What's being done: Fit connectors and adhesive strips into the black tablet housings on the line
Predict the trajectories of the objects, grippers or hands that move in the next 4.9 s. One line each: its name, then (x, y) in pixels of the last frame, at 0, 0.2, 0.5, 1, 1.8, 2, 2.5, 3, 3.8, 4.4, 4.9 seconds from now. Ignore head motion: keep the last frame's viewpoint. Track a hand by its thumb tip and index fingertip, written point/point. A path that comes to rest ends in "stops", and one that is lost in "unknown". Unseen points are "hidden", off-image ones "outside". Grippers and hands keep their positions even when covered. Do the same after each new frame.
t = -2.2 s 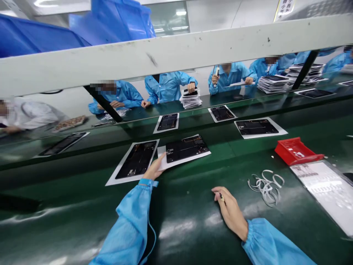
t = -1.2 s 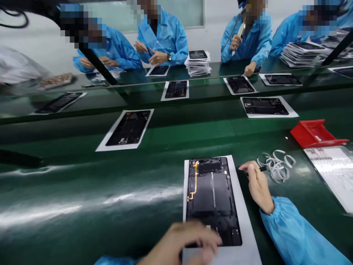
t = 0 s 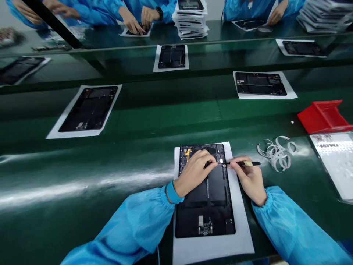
black tweezers with cream tape band: (242, 163) (243, 163) (241, 163) (241, 165) (244, 164) (246, 162) (259, 162) (211, 257) outside (238, 214) (301, 162)
white adhesive backing strip: (207, 189) (207, 189) (207, 189) (207, 189) (207, 189) (207, 189) (207, 189) (205, 210) (216, 201) (217, 199) (280, 155)
left hand: (217, 163)/(216, 166) (216, 162)/(215, 165) (215, 163)/(215, 167) (215, 163)/(214, 166) (216, 163)/(216, 163) (215, 163)/(217, 161) (206, 168)/(207, 165) outside/(191, 251) (212, 235)/(221, 235) (188, 264)/(195, 250) outside
right hand: (232, 163)/(232, 164) (232, 163)/(233, 163) (229, 162)/(229, 163) (229, 164)/(228, 165) (233, 163)/(233, 165) (234, 162)/(235, 162) (254, 158)/(241, 160) (211, 240)/(193, 225) (233, 251)/(220, 228) (236, 208)/(227, 204) (288, 158)/(289, 167)

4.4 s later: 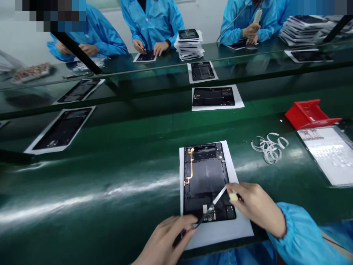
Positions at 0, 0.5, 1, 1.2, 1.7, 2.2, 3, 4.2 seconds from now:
black tweezers with cream tape band: (235, 197) (285, 150) (223, 178) (221, 184) (221, 184) (218, 190) (225, 157) (212, 160)
white adhesive backing strip: (220, 195) (273, 150) hidden hidden hidden hidden hidden hidden
left hand: (194, 235)/(199, 226) (204, 236)/(216, 230) (208, 159)/(207, 160) (209, 159)/(207, 159) (210, 158)/(208, 159) (209, 157)/(205, 153) (214, 185)/(212, 165) (214, 199)/(217, 180)
right hand: (232, 192)/(225, 191) (273, 148)/(277, 157) (226, 177)/(218, 170) (223, 182)/(215, 177) (223, 181)/(215, 177) (225, 185)/(209, 179) (224, 158)/(215, 155) (215, 158)/(206, 158)

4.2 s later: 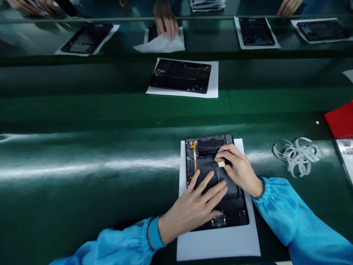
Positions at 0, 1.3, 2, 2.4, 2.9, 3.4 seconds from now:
black tweezers with cream tape band: (222, 163) (223, 159) (219, 158) (231, 160) (232, 141) (242, 131)
left hand: (219, 211)/(226, 189) (219, 210)/(226, 189) (221, 210)/(224, 180) (224, 192)/(218, 167) (166, 204)/(184, 186) (194, 189)/(190, 174)
right hand: (227, 161)/(216, 160) (223, 157)/(216, 156) (223, 157)/(215, 155) (228, 152)/(224, 150) (233, 138)/(230, 128) (242, 128)/(235, 133)

